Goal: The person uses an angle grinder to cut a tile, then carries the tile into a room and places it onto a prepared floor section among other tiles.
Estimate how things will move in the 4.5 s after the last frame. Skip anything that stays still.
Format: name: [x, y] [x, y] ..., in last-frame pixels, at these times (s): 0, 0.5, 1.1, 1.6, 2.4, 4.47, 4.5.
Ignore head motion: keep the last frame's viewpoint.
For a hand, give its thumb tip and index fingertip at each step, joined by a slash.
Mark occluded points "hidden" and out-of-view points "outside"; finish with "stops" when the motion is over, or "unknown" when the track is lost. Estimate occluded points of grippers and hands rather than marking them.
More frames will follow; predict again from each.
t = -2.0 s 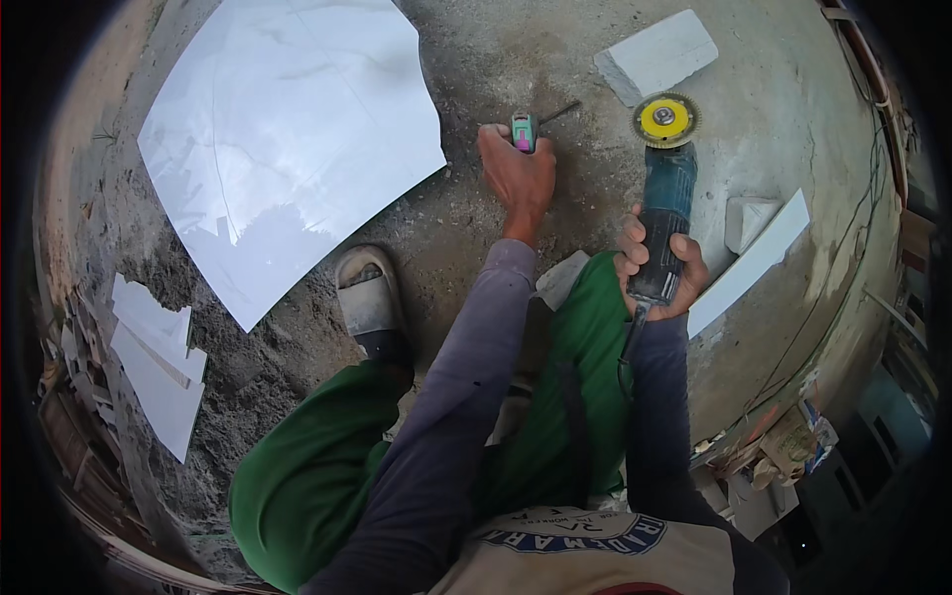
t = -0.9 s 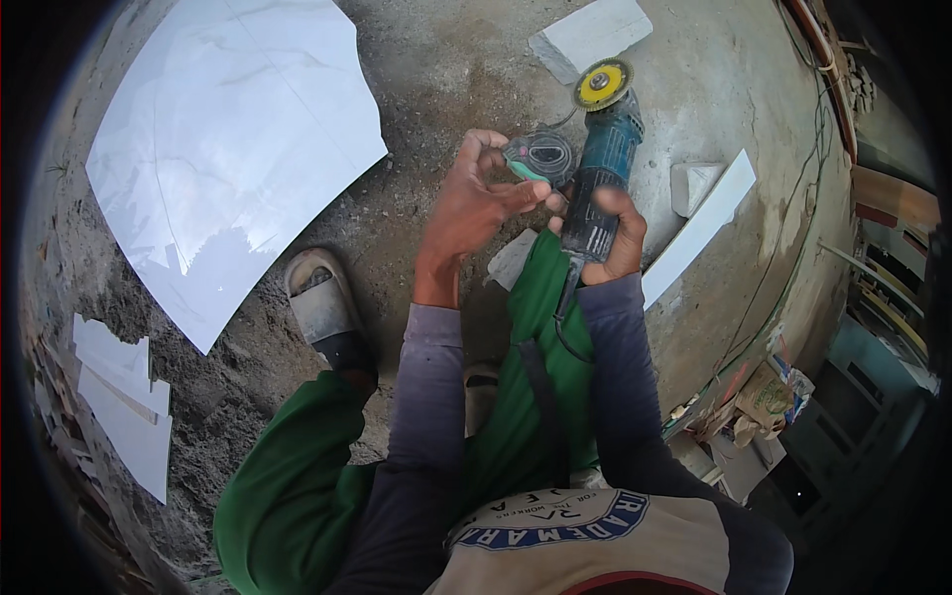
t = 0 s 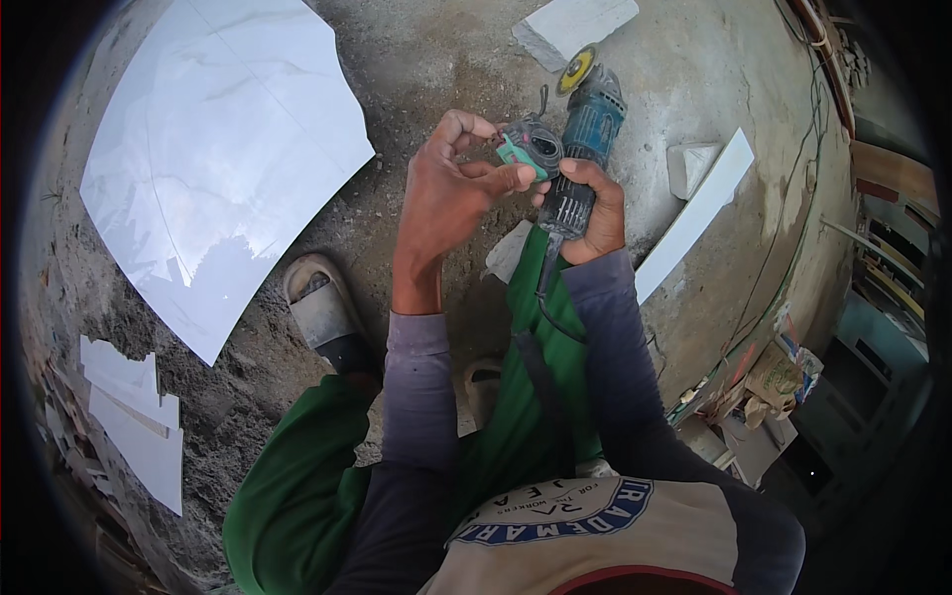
teal angle grinder with yellow disc: [585, 146] [581, 146] [593, 147] [599, 147] [581, 131] [532, 112] [529, 112]
green and grey tape measure: [531, 149] [528, 152] [572, 148] [547, 123] [583, 30] stops
left hand: [530, 168]/[496, 137] [500, 157]/[483, 133] [511, 152]/[485, 126] [522, 113]/[504, 97] [577, 148]/[552, 136] [540, 116]/[527, 143] [537, 119]/[525, 144]
right hand: [576, 163]/[562, 161] [569, 159]/[556, 159] [574, 157]/[557, 154] [575, 155]/[559, 154] [541, 174]/[553, 153] [480, 183]/[516, 167] [478, 184]/[513, 168]

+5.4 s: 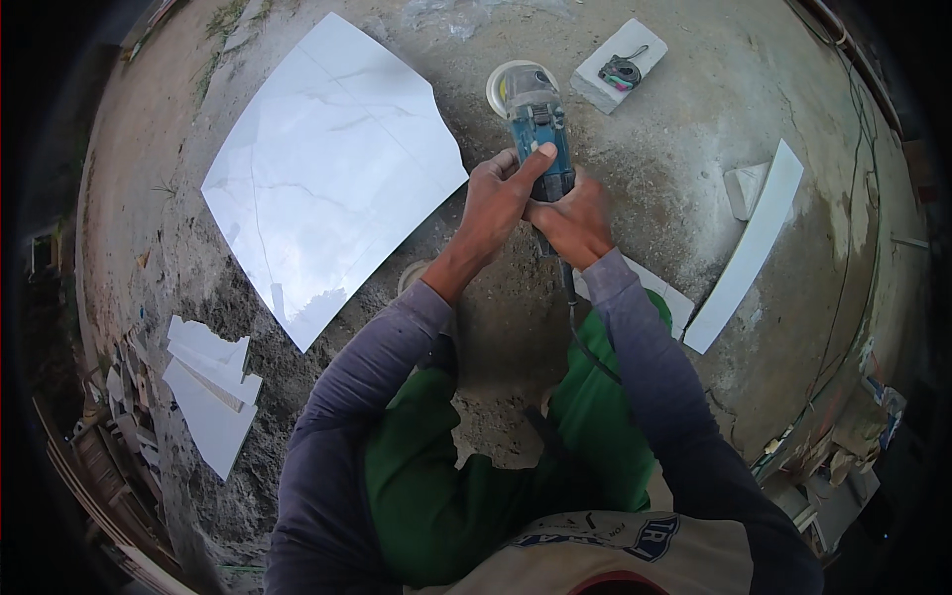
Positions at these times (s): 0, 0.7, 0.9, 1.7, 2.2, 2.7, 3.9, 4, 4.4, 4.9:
teal angle grinder with yellow disc: [540, 135] [481, 126] [448, 104] [375, 67] [320, 31] [358, 56] [323, 32] stops
left hand: [543, 145]/[545, 163] [494, 139]/[488, 146] [426, 122]/[442, 124] [338, 124]/[322, 128] [335, 156]/[297, 153] [335, 154]/[297, 151] unknown
right hand: [522, 204]/[544, 192] [481, 172]/[516, 157] [439, 145]/[454, 130] [379, 104]/[397, 89] [325, 60]/[345, 49] [322, 51]/[344, 38] [332, 55]/[348, 44] stops

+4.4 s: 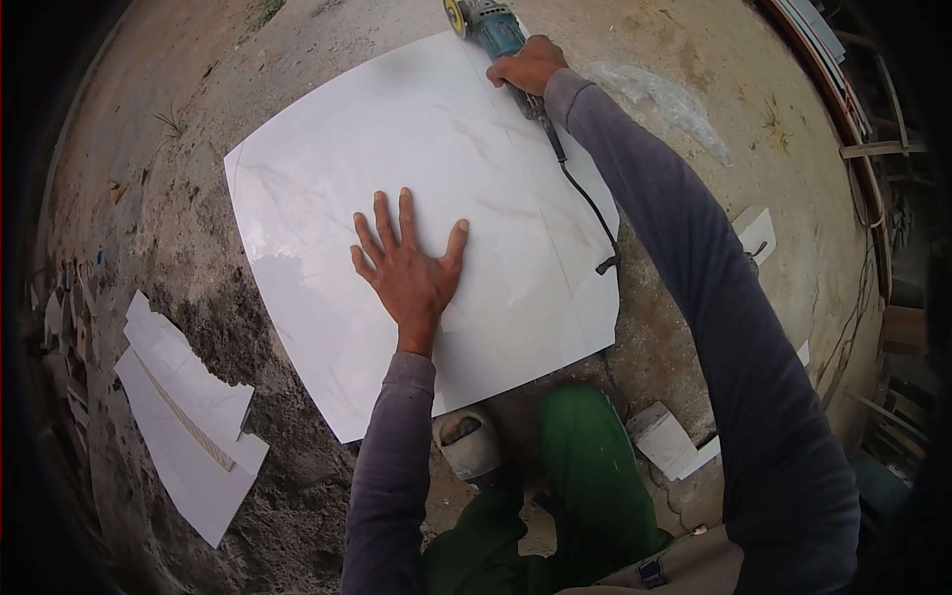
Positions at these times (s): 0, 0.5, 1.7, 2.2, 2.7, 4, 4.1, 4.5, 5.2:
teal angle grinder with yellow disc: [501, 39] [503, 40] [504, 41] [506, 43] [506, 48] [519, 65] [520, 67] [522, 74] [528, 83]
right hand: [497, 78]/[522, 76] [497, 79]/[521, 76] [498, 82]/[521, 78] [502, 86]/[518, 77] [503, 89]/[525, 83] [515, 100]/[537, 92] [515, 106]/[538, 100] [520, 118]/[542, 112] [527, 132]/[544, 121]

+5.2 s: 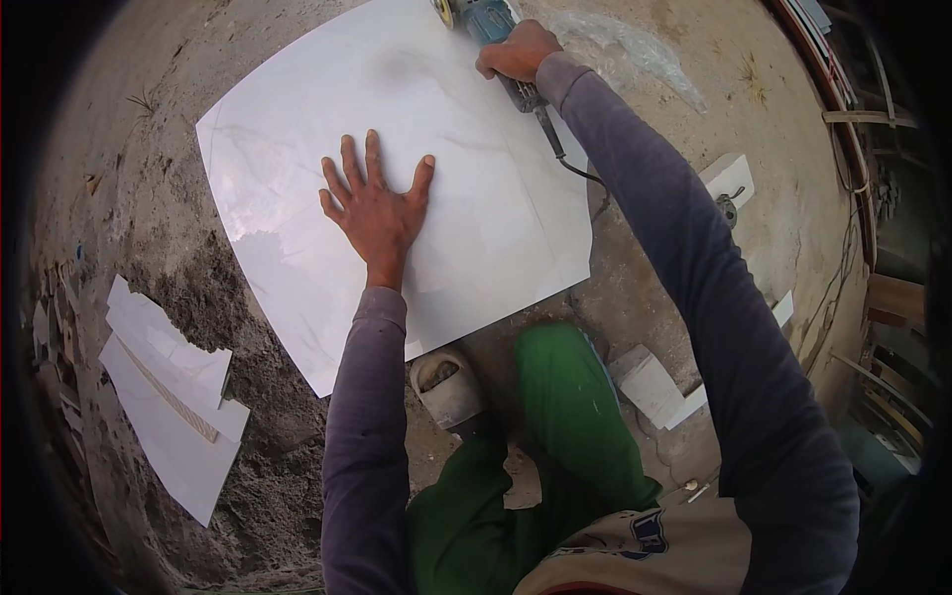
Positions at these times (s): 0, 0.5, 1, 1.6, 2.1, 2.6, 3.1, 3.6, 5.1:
teal angle grinder with yellow disc: [492, 27] [497, 33] [501, 40] [506, 48] [512, 59] [520, 67] [534, 80] [520, 69] [515, 68]
right hand: [492, 71]/[509, 63] [495, 78]/[518, 72] [498, 84]/[522, 81] [508, 98]/[523, 87] [509, 109]/[530, 101] [516, 115]/[533, 107] [531, 132]/[548, 123] [518, 119]/[535, 106] [510, 111]/[533, 106]

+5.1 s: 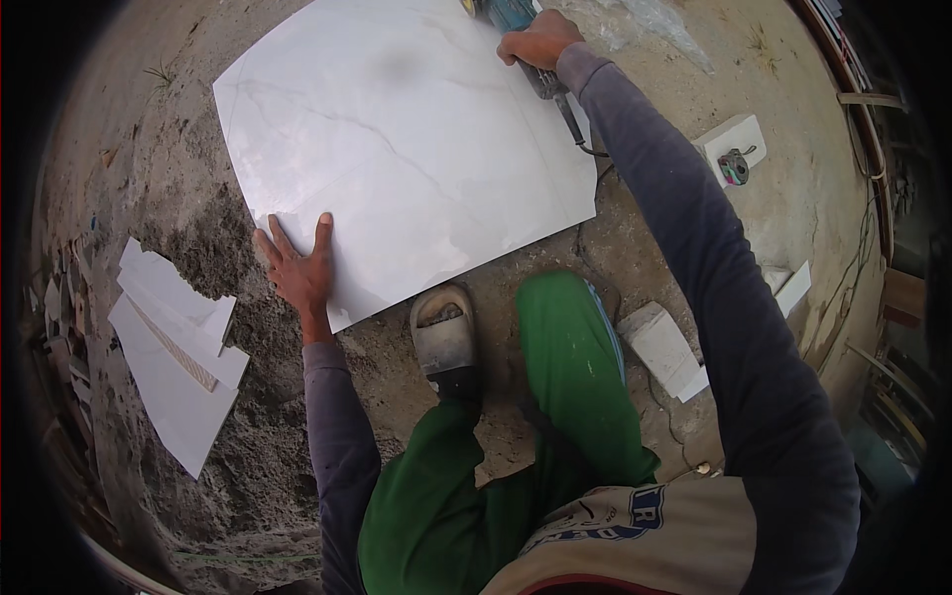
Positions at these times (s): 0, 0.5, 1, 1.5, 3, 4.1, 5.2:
teal angle grinder with yellow disc: [515, 18] [522, 27] [528, 34] [529, 38] [543, 60] [553, 78] [558, 89]
right hand: [512, 56]/[535, 53] [519, 65]/[543, 60] [525, 75]/[547, 71] [524, 76]/[547, 74] [538, 104]/[562, 101] [550, 126]/[574, 120] [552, 134]/[576, 131]

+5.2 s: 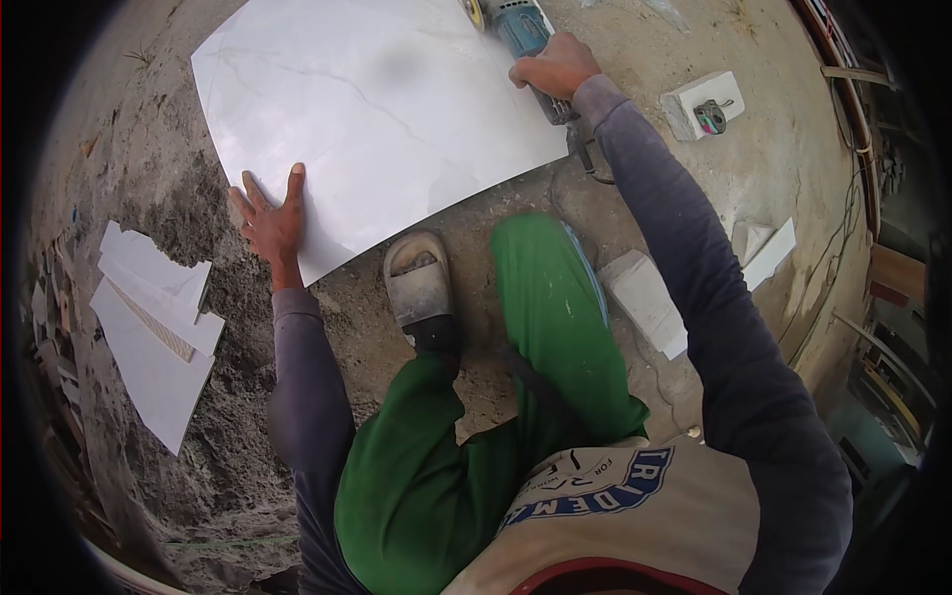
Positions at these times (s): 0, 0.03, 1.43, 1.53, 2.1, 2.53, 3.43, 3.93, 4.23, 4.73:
teal angle grinder with yellow disc: [527, 36] [527, 35] [541, 61] [541, 64] [545, 70] [552, 82] [579, 126] [625, 172] [622, 198] [598, 156]
right hand: [521, 77]/[546, 76] [522, 79]/[547, 77] [540, 107]/[558, 105] [541, 108]/[560, 104] [543, 116]/[562, 112] [550, 126]/[570, 121] [573, 174]/[588, 171] [615, 221]/[621, 208] [616, 243]/[622, 229] [590, 201]/[601, 190]

